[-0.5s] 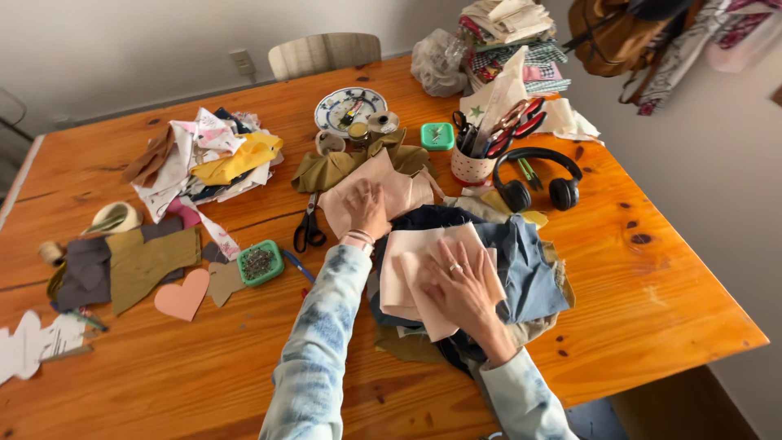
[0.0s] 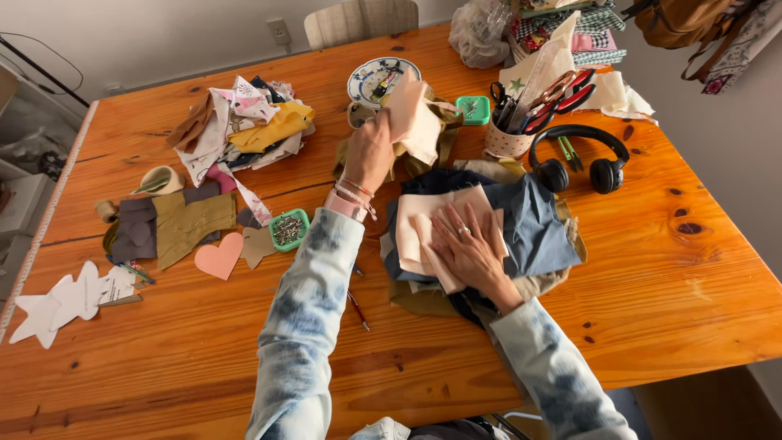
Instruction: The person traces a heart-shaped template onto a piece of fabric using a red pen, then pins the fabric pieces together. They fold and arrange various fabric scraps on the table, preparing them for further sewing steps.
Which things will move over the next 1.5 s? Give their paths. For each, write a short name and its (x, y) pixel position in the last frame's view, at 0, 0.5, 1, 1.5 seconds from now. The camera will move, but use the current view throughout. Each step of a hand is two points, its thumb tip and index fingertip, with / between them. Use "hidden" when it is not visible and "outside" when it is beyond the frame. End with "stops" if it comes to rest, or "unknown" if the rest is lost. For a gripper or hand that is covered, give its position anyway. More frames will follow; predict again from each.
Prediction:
pale pink fabric piece: (413, 119) (445, 229) (445, 234) (440, 233)
crumpled olive green fabric: (409, 144) (396, 176) stops
pile of blue and mixed fabric scraps: (507, 238) (503, 223) stops
left hand: (390, 139)/(391, 117) (492, 279)/(463, 219) (471, 233)/(460, 198) (474, 239)/(463, 204)
right hand: (433, 249)/(431, 219) (501, 193)/(501, 184) (488, 208)/(484, 194) (479, 240)/(476, 224)

